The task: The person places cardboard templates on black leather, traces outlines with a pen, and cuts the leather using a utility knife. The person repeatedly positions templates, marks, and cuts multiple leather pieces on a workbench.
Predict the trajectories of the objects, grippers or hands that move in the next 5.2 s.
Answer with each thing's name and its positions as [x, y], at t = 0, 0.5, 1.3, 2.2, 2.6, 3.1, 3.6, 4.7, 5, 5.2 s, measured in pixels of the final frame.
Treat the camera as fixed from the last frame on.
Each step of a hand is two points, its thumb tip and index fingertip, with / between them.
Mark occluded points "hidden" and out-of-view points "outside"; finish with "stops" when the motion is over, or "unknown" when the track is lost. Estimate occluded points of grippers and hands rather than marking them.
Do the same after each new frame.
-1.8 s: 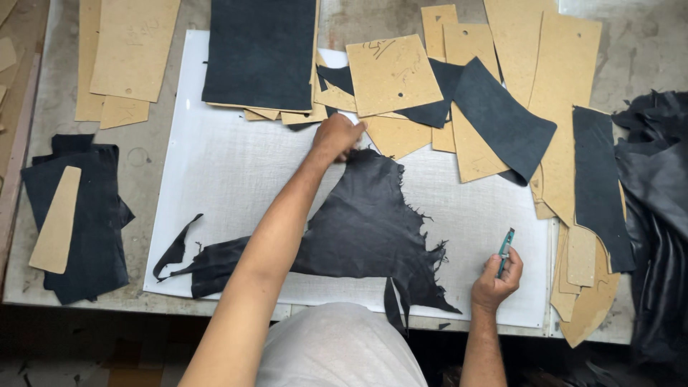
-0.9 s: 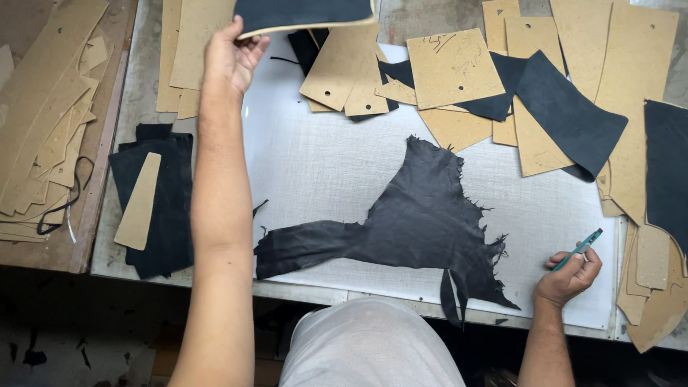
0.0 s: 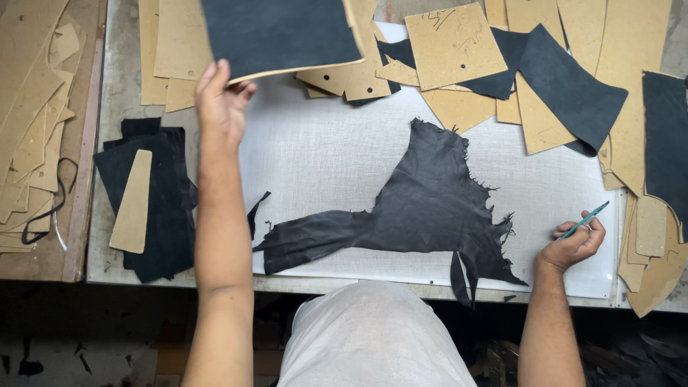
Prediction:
large black leather rectangle with cardboard backing: [279, 32] [465, 88] stops
wide tapered cardboard template: hidden hidden hidden hidden hidden [283, 90] [285, 91] [242, 97] [226, 100] [283, 134]
stack of punched cardboard templates: [349, 75] [326, 61] [340, 47] [357, 81] [368, 83] [362, 92] stops
left hand: [225, 61]/[232, 61] [311, 70]/[309, 79] [324, 82]/[310, 44] [343, 94]/[326, 84] [332, 85]/[326, 79] [290, 100]/[276, 92] [328, 104]/[297, 94] unknown

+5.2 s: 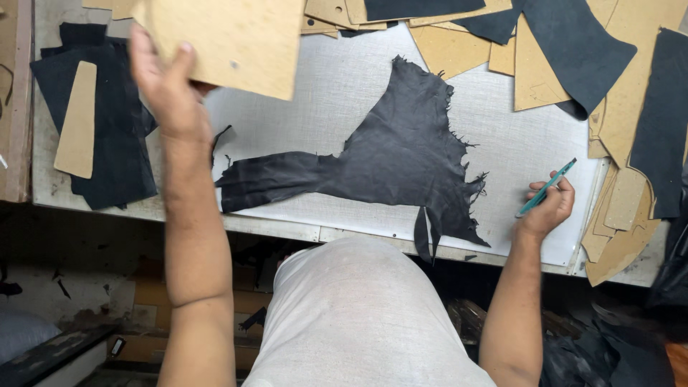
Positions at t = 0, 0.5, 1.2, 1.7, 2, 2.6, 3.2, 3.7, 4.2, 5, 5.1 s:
teal utility knife: [546, 187] [470, 188] [448, 196] [429, 99] [439, 80] [458, 78] [483, 146] [446, 184] [450, 184] [456, 182] [459, 178]
irregular black leather remnant: [396, 148] [396, 148] [396, 148] [396, 148] [370, 128] [367, 131] [347, 157] stops
wide tapered cardboard template: [226, 43] [413, 147] [403, 147] [402, 154] [392, 149] [399, 144] [405, 140] [407, 145] [406, 144] [413, 142] [417, 143]
left hand: [186, 51]/[145, 18] [361, 180]/[366, 160] [362, 169]/[357, 167] [394, 211]/[398, 168] [384, 213]/[386, 171] [424, 186]/[422, 139] [427, 181]/[427, 134] [365, 204]/[366, 171] [363, 201]/[366, 177] [417, 192]/[417, 164] [433, 185]/[428, 153]
right hand: [553, 189]/[553, 174] [442, 186]/[446, 170] [423, 193]/[427, 187] [434, 106]/[431, 75] [458, 87]/[451, 52] [445, 85]/[456, 87] [465, 139]/[461, 131] [431, 181]/[436, 169] [433, 181]/[438, 167] [439, 182]/[443, 168] [445, 175]/[448, 159]

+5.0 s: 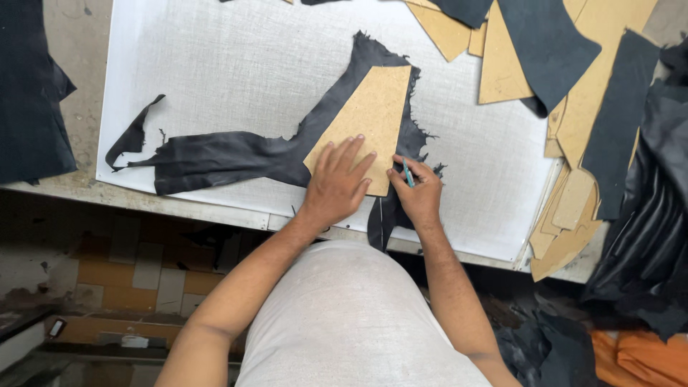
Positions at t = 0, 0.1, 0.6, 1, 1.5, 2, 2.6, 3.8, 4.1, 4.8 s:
teal utility knife: [407, 174] [411, 170] [347, 109] [377, 48] [387, 53] [433, 57] [408, 68] [323, 171] [301, 197] [374, 215]
wide tapered cardboard template: [363, 129] [368, 130] [376, 102] [354, 134] [366, 127] [361, 126] [361, 129] stops
left hand: [365, 182]/[366, 153] [383, 176]/[379, 141] [389, 184]/[372, 154] [391, 176]/[374, 131] [392, 178]/[377, 132] [389, 178]/[376, 134] [362, 163]/[382, 76] [359, 166]/[375, 83] stops
right hand: [390, 173]/[395, 158] [396, 166]/[401, 149] [329, 148]/[306, 142] [371, 96]/[344, 92] [389, 61]/[383, 53] [433, 66]/[427, 57] [407, 75]/[409, 71] [297, 192]/[297, 182] [302, 204]/[300, 193] [388, 200]/[380, 195]

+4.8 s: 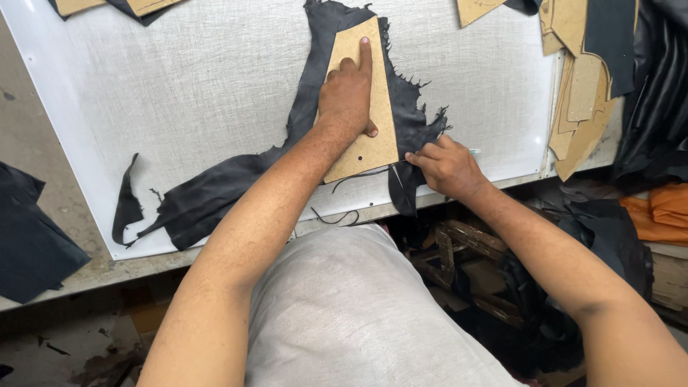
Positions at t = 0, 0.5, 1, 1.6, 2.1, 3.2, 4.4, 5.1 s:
teal utility knife: [405, 178] [447, 170] [492, 154] [455, 57] [462, 79] stops
wide tapered cardboard template: [360, 102] [366, 105] [384, 119] outside outside stops
tapered black leather panel: hidden hidden hidden [350, 103] [373, 98] [469, 78] [519, 111] [339, 104]
tapered black leather panel: hidden hidden hidden outside outside [322, 119] [343, 114] hidden
ragged black leather offcut: [414, 120] [422, 135] hidden hidden hidden hidden hidden hidden
left hand: [374, 136]/[362, 40] [378, 137]/[370, 49] [369, 167]/[344, 109] outside outside [273, 107]/[258, 111] [285, 166]/[264, 147] [307, 150]/[277, 136]
right hand: [414, 160]/[404, 157] [435, 168]/[448, 155] [475, 154]/[470, 150] [441, 67]/[461, 40] [398, 68]/[406, 67] [490, 76]/[521, 46] [522, 107]/[511, 97] [344, 152]/[347, 113]

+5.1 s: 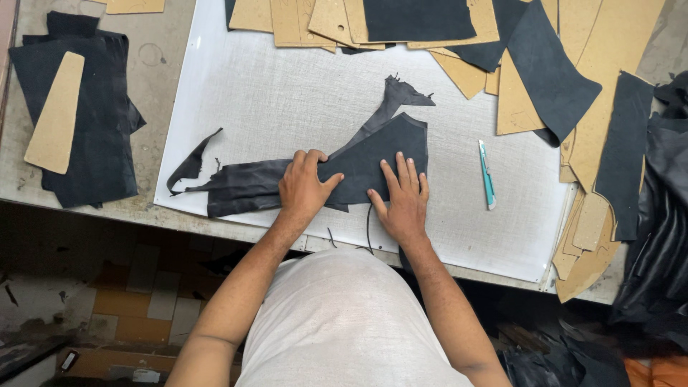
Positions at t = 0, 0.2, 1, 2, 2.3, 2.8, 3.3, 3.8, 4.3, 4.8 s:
teal utility knife: [487, 175] [487, 175] [487, 175] [487, 175] [487, 175] [487, 175] [487, 175] [495, 196] [573, 284] [616, 268]
irregular black leather remnant: [253, 185] [253, 185] [253, 185] [289, 184] [313, 177] [351, 163] [352, 169] [326, 164] stops
tapered black leather panel: [378, 159] [381, 157] [296, 162] [94, 134] stops
left hand: [340, 180]/[322, 161] [344, 174]/[329, 157] [112, 139]/[94, 118] [215, 191]/[195, 184] [247, 171]/[234, 170] [293, 159]/[283, 155] [365, 220]/[359, 164] [390, 233]/[395, 179] [340, 204]/[327, 160] [342, 204]/[328, 162]
right hand: [369, 193]/[384, 164] [371, 188]/[387, 159] [268, 152]/[271, 137] [353, 153]/[352, 130] [399, 199]/[402, 192] [403, 188]/[414, 195] [417, 188]/[423, 191] [501, 211]/[508, 199] [555, 266]/[575, 276] [592, 252]/[600, 260]

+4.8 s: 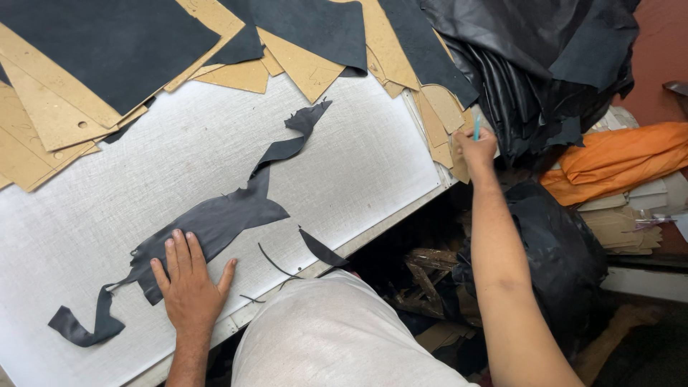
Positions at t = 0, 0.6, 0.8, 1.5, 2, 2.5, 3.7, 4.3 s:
teal utility knife: [476, 129] [447, 146] [499, 126] [450, 145] [350, 194] [278, 219] [160, 242] [152, 203]
narrow cardboard strip template with hole: hidden hidden [431, 122] [432, 123] [284, 185] [206, 216] [212, 228] [203, 223]
bunch of small cardboard templates: [449, 127] [450, 118] [459, 114] [440, 124] stops
left hand: [234, 262]/[189, 238] [234, 262]/[191, 238] [233, 263]/[191, 239] [230, 261]/[203, 241] [177, 304]/[151, 294] [190, 262]/[157, 247] [241, 259]/[207, 239] [241, 260]/[202, 236]
right hand: [452, 132]/[462, 132] [438, 147]/[454, 145] [475, 125]/[483, 123] [432, 145]/[445, 144] [327, 200]/[329, 194] [265, 223]/[255, 208] [160, 251]/[147, 247] [152, 208]/[135, 215]

